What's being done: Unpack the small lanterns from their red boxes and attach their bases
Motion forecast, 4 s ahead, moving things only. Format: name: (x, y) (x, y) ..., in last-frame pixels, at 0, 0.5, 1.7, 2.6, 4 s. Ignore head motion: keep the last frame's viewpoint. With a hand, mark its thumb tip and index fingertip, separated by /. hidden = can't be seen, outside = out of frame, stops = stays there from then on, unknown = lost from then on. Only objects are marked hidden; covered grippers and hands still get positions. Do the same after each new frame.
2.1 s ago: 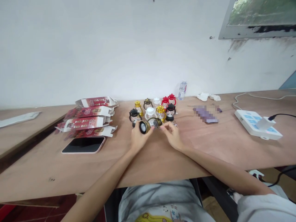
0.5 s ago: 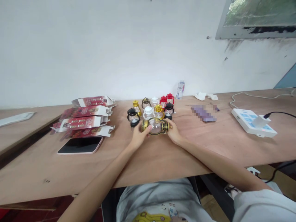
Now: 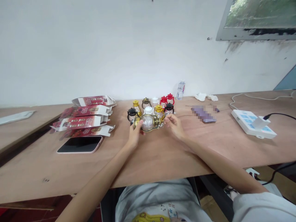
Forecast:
bronze mini lantern: (148, 123) (149, 123) (148, 129) (151, 133) (152, 136)
small white battery cover: hidden hidden (150, 128) (154, 133) (157, 136)
left hand: (143, 120)/(143, 125) (147, 122)/(143, 123) (154, 133)/(151, 122) (155, 136)/(155, 126) (155, 140)/(155, 131)
right hand: (165, 119)/(165, 121) (165, 118)/(166, 120) (173, 116)/(172, 116) (160, 133)/(157, 134) (156, 135)/(157, 135)

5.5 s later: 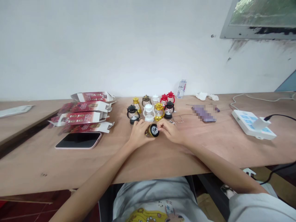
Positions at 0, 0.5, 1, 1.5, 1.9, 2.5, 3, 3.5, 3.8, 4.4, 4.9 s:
bronze mini lantern: (151, 130) (150, 128) (151, 129) (152, 131) (152, 133) (152, 134) (152, 131) (152, 131) (151, 130) (152, 130) (146, 125)
small white battery cover: (158, 129) (179, 112) (176, 120) stops
left hand: (154, 135)/(154, 126) (154, 133)/(151, 123) (154, 134)/(152, 124) (156, 136)/(154, 126) (157, 136)/(155, 127) (157, 137)/(155, 129) (156, 136)/(155, 126) (154, 135)/(154, 125) (154, 134)/(153, 125) (155, 134)/(154, 125) (151, 128)/(158, 127)
right hand: (159, 127)/(160, 129) (180, 110)/(181, 113) (180, 116)/(179, 118) (161, 127)/(159, 127) (156, 134)/(156, 135) (157, 136)/(158, 137) (158, 132)/(157, 134) (159, 131)/(157, 131) (158, 130)/(159, 132) (157, 129)/(156, 129) (154, 137)/(151, 137)

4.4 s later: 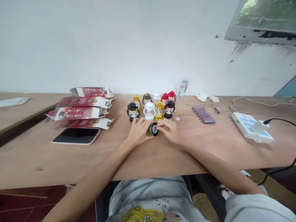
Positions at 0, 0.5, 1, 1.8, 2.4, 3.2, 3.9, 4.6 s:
bronze mini lantern: (152, 129) (146, 123) (145, 122) (145, 122) (145, 123) (188, 100) (179, 110) (180, 110)
left hand: (154, 132)/(154, 123) (151, 126)/(159, 125) (149, 125)/(158, 123) (150, 124)/(157, 124) (152, 126)/(158, 125) (157, 135)/(164, 133) (156, 138)/(159, 139) (143, 120)/(143, 114)
right hand: (158, 127)/(156, 128) (153, 136)/(151, 136) (157, 132)/(156, 132) (179, 117)/(177, 118) (178, 118)/(179, 122) (183, 94)/(187, 93) (176, 105)/(179, 103) (167, 121)/(167, 113)

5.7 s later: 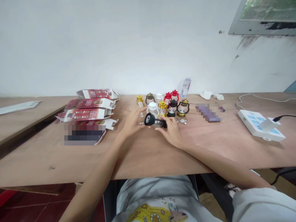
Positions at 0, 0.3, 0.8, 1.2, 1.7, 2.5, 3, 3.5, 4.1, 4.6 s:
left hand: (151, 126)/(148, 111) (141, 125)/(140, 124) (139, 122)/(139, 122) (142, 120)/(142, 122) (154, 123)/(154, 123) (154, 125)/(159, 123) (153, 125)/(159, 122) (149, 120)/(151, 117) (140, 123)/(141, 125) (158, 123)/(158, 124)

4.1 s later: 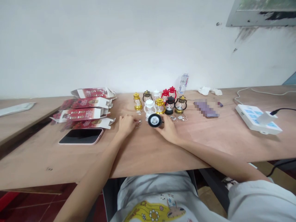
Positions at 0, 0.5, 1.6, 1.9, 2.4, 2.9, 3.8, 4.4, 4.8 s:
left hand: (137, 121)/(138, 123) (154, 121)/(154, 121) (140, 120)/(140, 121) (140, 116)/(140, 117) (151, 121)/(154, 120) (149, 122)/(154, 119) (154, 129)/(155, 119) (153, 126)/(155, 120) (151, 123)/(153, 115)

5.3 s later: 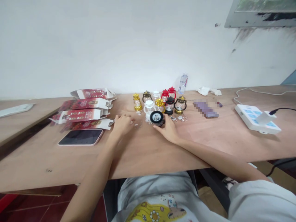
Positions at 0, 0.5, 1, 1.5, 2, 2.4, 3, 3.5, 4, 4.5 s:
black mini lantern: (158, 118) (157, 119) (156, 119) (156, 120) (156, 121) (155, 121) (155, 122) (155, 123) stops
small white battery cover: hidden hidden (144, 117) (145, 118) (150, 118) (146, 118) (148, 121) (149, 122) (151, 122) (151, 123)
left hand: (134, 121)/(134, 122) (131, 118)/(131, 119) (146, 117)/(143, 117) (147, 117)/(144, 114) (149, 119)/(149, 118) (149, 118)/(146, 119) (151, 120)/(145, 124) (149, 123)/(152, 119) (147, 121)/(154, 118) (150, 123)/(152, 124)

